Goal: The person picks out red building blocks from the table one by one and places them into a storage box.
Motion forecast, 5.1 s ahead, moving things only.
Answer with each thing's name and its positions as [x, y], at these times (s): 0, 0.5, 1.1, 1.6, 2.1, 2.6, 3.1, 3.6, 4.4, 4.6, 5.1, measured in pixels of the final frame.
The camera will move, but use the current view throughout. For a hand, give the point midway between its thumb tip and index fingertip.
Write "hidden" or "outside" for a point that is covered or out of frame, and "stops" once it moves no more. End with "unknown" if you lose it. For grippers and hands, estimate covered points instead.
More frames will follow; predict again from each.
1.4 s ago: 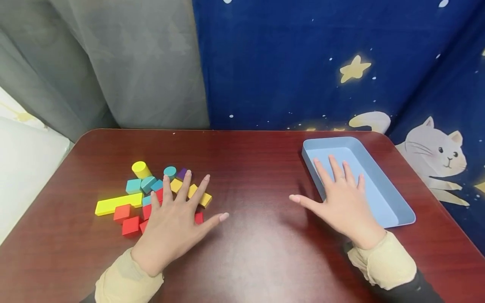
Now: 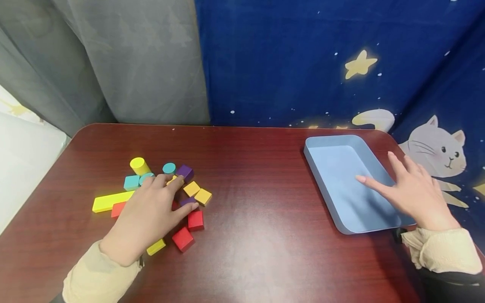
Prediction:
light blue plastic tray: [358, 182] [358, 182] [358, 182] [358, 182] [358, 182] [357, 181] [350, 177] [342, 176] [325, 177] [321, 178] [314, 179]
left hand: [184, 196] [166, 192] [162, 200] [165, 205] [167, 206] [168, 210] [167, 211] stops
right hand: [376, 164] [391, 170] [396, 185] [393, 188] [387, 190] [385, 184] [378, 185] [371, 182] [354, 185] [350, 186] [344, 188]

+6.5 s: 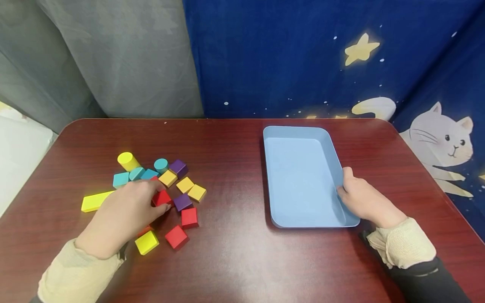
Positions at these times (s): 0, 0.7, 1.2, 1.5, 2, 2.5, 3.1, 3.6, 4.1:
red cube block: [161, 199] [168, 191] [185, 183] [197, 181] [228, 178] [262, 179] [280, 179] [288, 179] [289, 180]
left hand: [157, 207] [166, 197] [183, 186] [196, 186] [228, 182] [260, 182] [276, 182] [281, 182] [284, 181]

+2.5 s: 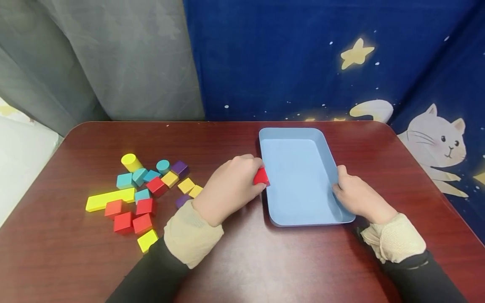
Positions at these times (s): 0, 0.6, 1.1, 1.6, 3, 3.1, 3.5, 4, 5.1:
red cube block: [261, 178] [278, 178] [286, 178] [288, 179] [286, 169] stops
left hand: [259, 181] [274, 181] [280, 181] [282, 181] [283, 170] [283, 169] [282, 164] [260, 167] [198, 211]

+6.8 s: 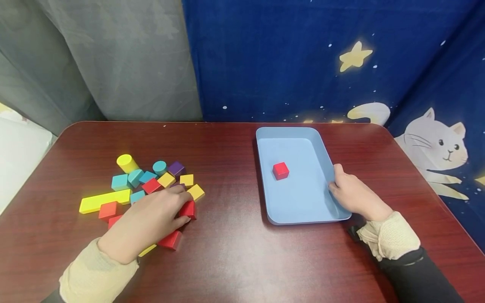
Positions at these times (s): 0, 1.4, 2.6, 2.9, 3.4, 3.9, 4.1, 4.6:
red cube block: [187, 210] [223, 197] [254, 179] [256, 170] [264, 158] [267, 149] [271, 147] [274, 149]
left hand: [184, 217] [219, 201] [252, 183] [254, 173] [261, 157] [266, 151] [269, 149] [271, 151]

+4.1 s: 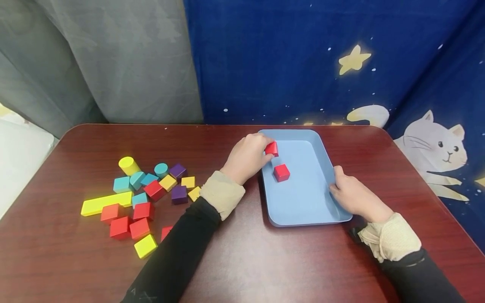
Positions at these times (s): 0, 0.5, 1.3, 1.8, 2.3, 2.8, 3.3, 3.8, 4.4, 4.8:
left hand: [269, 151] [271, 153] [272, 150] [272, 153] [271, 154] [272, 150] [273, 155] [244, 163] [209, 193] [186, 222]

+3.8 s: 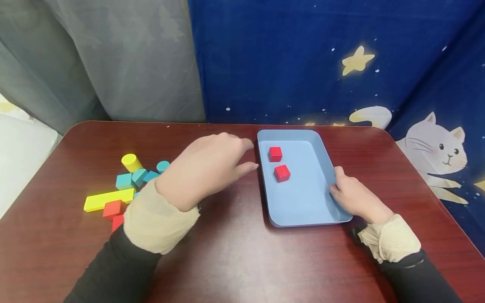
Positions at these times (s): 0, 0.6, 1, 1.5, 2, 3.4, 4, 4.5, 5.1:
red cube block: [171, 233] [171, 233] [171, 233] [171, 233] [173, 232] [213, 202] [238, 181] [256, 168] [266, 162]
left hand: [247, 164] [211, 194] [187, 223] [175, 240] [174, 240] [213, 206] [236, 187] [255, 171] [266, 164]

